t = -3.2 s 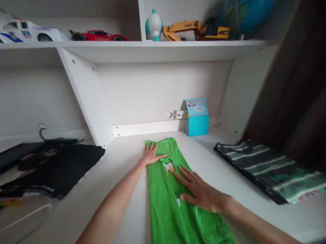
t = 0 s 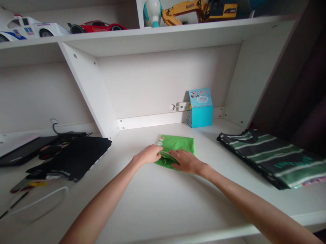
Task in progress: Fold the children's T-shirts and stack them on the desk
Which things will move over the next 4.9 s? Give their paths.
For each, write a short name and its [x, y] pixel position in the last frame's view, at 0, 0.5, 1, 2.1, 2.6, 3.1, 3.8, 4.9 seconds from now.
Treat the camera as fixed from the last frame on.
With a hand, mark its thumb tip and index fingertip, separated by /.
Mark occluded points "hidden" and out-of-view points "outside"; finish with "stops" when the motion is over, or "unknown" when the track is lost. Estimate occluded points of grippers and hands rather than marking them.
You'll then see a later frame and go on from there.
green T-shirt: [176, 147] [174, 155] [174, 155] [175, 155] [179, 156] [186, 171] [183, 164] [270, 149]
left hand: [158, 155]/[162, 156] [162, 165]/[165, 164] [164, 167]/[168, 161] [180, 193]/[185, 174] [167, 154]/[166, 154] [172, 159]/[170, 148] [168, 165]/[166, 155] [271, 161]/[252, 144]
right hand: [174, 165]/[171, 157] [172, 154]/[173, 154] [171, 156]/[172, 154] [179, 147]/[174, 148] [190, 166]/[192, 167] [179, 156]/[179, 145] [195, 155]/[196, 155] [283, 136]/[275, 133]

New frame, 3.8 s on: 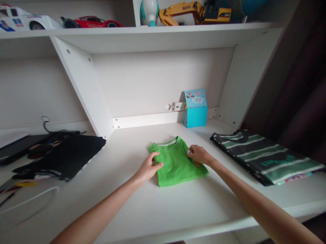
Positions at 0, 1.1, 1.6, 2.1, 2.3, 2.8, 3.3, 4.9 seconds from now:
green T-shirt: [176, 163] [255, 150] [254, 151] [252, 153] [251, 153] [252, 153] [258, 153] [258, 153]
black T-shirt with white lettering: [66, 157] [66, 157] [66, 157] [64, 157] [60, 157] [64, 141] [174, 140] [188, 178]
left hand: [163, 163]/[161, 154] [259, 159]/[242, 143] [175, 159]/[175, 150] [90, 142]/[89, 139] [94, 142]/[95, 141] [91, 117]/[93, 115] [176, 127]/[179, 122] [133, 119]/[129, 120]
right hand: [189, 154]/[190, 154] [271, 136]/[264, 133] unknown

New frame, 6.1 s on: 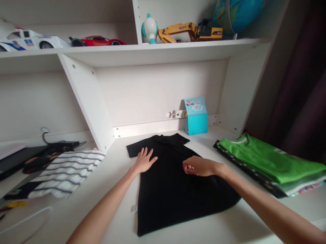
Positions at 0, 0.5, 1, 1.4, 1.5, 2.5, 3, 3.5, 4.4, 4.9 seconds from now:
black T-shirt with white lettering: [176, 183] [179, 186] [181, 186] [177, 183] [178, 184] [177, 179] [177, 179] [175, 178] [188, 177] [188, 175]
right hand: [188, 172]/[188, 174] [174, 142]/[171, 141] [184, 140]/[188, 137] [167, 148]/[170, 142] [167, 147]/[170, 141] [138, 195]/[141, 171] [128, 240]/[117, 230] outside/[129, 239] unknown

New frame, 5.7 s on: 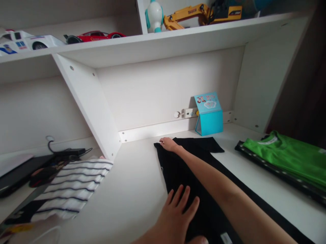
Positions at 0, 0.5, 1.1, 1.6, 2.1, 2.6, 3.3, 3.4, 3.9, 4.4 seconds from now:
black T-shirt with white lettering: [204, 190] [201, 188] [198, 187] [202, 186] [205, 190] [215, 197] [208, 204] [208, 204] [211, 207] [204, 208]
left hand: outside/[200, 199] [195, 228]/[200, 202] [195, 231]/[198, 200] [200, 241]/[197, 199] outside/[198, 199] outside/[200, 199] outside/[207, 207] outside/[208, 207] outside/[206, 206] [163, 151]/[161, 148]
right hand: [159, 145]/[160, 142] [155, 143]/[156, 141] [155, 141]/[155, 138] [179, 137]/[180, 135] [167, 146]/[168, 139] [212, 145]/[216, 145] [170, 144]/[170, 141] [167, 149]/[167, 146] [219, 183]/[217, 176] outside

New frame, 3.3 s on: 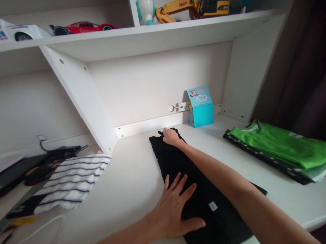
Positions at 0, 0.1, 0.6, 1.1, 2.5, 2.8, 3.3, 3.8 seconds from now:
black T-shirt with white lettering: [199, 183] [199, 184] [201, 185] [195, 186] [188, 181] stops
left hand: [207, 230]/[197, 184] [207, 230]/[198, 185] [202, 217]/[196, 184] [159, 143]/[156, 141] [167, 143]/[164, 134] [168, 145]/[164, 133] [165, 141]/[162, 135] [168, 144]/[159, 139]
right hand: [165, 136]/[165, 134] [162, 141]/[162, 138] [208, 165]/[207, 160] [251, 220]/[235, 212] [177, 138]/[175, 135] [177, 137]/[176, 134] [176, 138]/[174, 133] [172, 139]/[173, 133]

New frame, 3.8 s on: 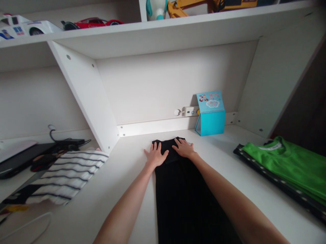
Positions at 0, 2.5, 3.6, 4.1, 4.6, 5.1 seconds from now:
black T-shirt with white lettering: [187, 193] outside [182, 184] [183, 136] [184, 178] [198, 197]
left hand: [168, 150]/[160, 143] outside [162, 158]/[161, 157] [157, 135]/[159, 127] [201, 232]/[207, 209] [166, 181]/[169, 170]

